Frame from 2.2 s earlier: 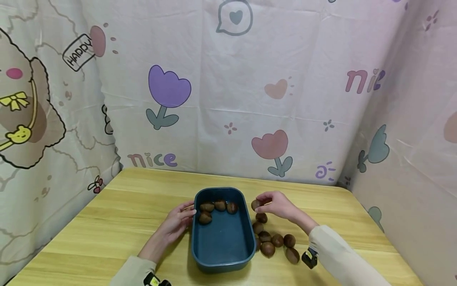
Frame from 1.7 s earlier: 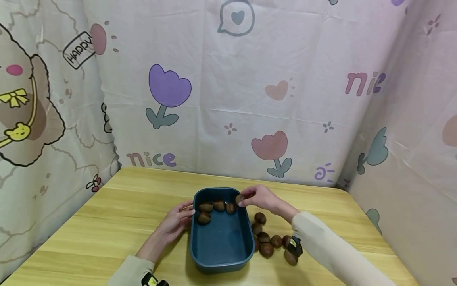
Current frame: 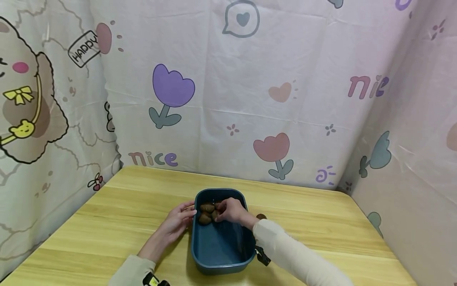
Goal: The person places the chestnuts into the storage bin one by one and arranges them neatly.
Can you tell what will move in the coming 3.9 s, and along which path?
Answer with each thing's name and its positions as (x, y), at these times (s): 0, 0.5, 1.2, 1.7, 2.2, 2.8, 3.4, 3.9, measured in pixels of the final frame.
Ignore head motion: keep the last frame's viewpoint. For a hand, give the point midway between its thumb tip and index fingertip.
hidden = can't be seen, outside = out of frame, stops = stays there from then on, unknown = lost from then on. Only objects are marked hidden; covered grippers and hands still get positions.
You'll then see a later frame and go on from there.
brown chestnut: (261, 217) (261, 217) (261, 217) (261, 217) (262, 219) (263, 219) (264, 216) (259, 206)
right hand: (211, 218) (215, 205) (253, 210) (259, 220) (258, 222) (258, 223) (259, 218) (255, 207)

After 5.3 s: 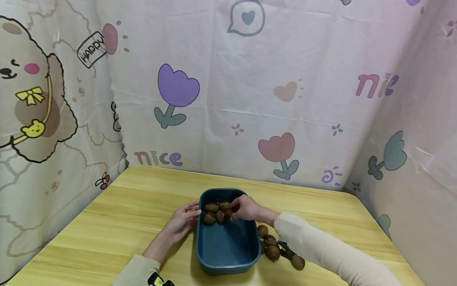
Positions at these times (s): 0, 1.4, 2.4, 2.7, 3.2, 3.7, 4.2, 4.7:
brown chestnut: (263, 231) (263, 231) (263, 231) (262, 230) (263, 229) (262, 229) (264, 219) (256, 203)
right hand: (225, 216) (240, 200) (259, 226) (257, 229) (255, 232) (257, 233) (259, 222) (251, 205)

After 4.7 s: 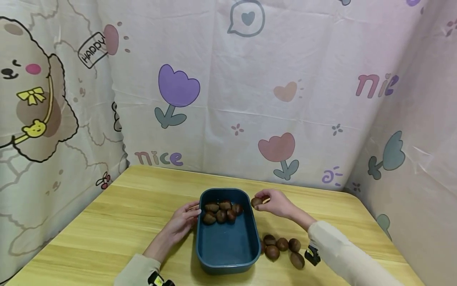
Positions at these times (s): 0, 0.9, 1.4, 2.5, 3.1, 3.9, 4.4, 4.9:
brown chestnut: (256, 203) (210, 213) (209, 225) (208, 230) stops
right hand: (251, 205) (203, 217) (203, 227) (207, 220) (235, 209) (284, 234) (288, 246) (290, 241)

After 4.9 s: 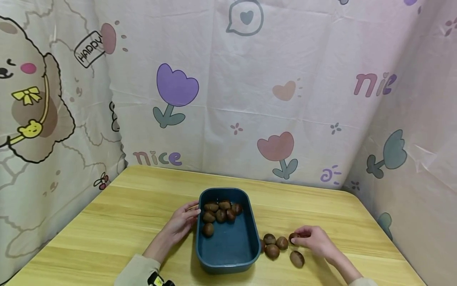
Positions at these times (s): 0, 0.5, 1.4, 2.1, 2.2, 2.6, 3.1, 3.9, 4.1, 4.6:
brown chestnut: (294, 238) (286, 227) (260, 216) (244, 207) (241, 208) (228, 214) (220, 220) (217, 226) (220, 229) (220, 229)
right hand: (290, 241) (282, 228) (256, 216) (238, 210) (235, 210) (222, 217) (212, 223) (212, 226) (214, 218) (237, 209)

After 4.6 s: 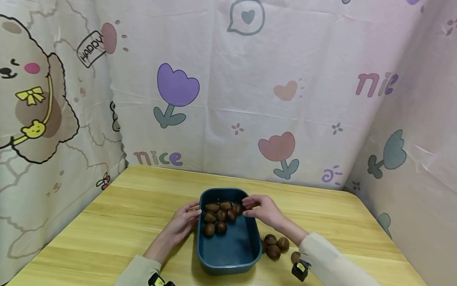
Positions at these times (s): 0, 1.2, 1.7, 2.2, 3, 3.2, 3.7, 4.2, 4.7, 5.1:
brown chestnut: (283, 244) (283, 244) (283, 243) (284, 242) (277, 221) (272, 218) (258, 214) (240, 217) (230, 223) (230, 224)
right hand: (238, 209) (280, 242) (278, 246) (278, 247) (273, 224) (268, 220) (253, 217) (236, 219) (224, 226) (225, 227)

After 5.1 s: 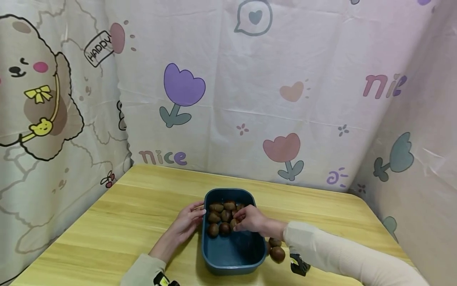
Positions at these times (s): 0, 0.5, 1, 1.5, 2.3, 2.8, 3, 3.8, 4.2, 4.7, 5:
brown chestnut: (304, 263) (304, 263) (304, 263) (304, 263) (304, 263) (304, 263) (304, 262) (300, 256) (286, 240) (268, 220) (253, 220)
right hand: (229, 228) (228, 232) (234, 217) (258, 220) (293, 256) (299, 267) (301, 267) (294, 261) (280, 244) (261, 223) (246, 223)

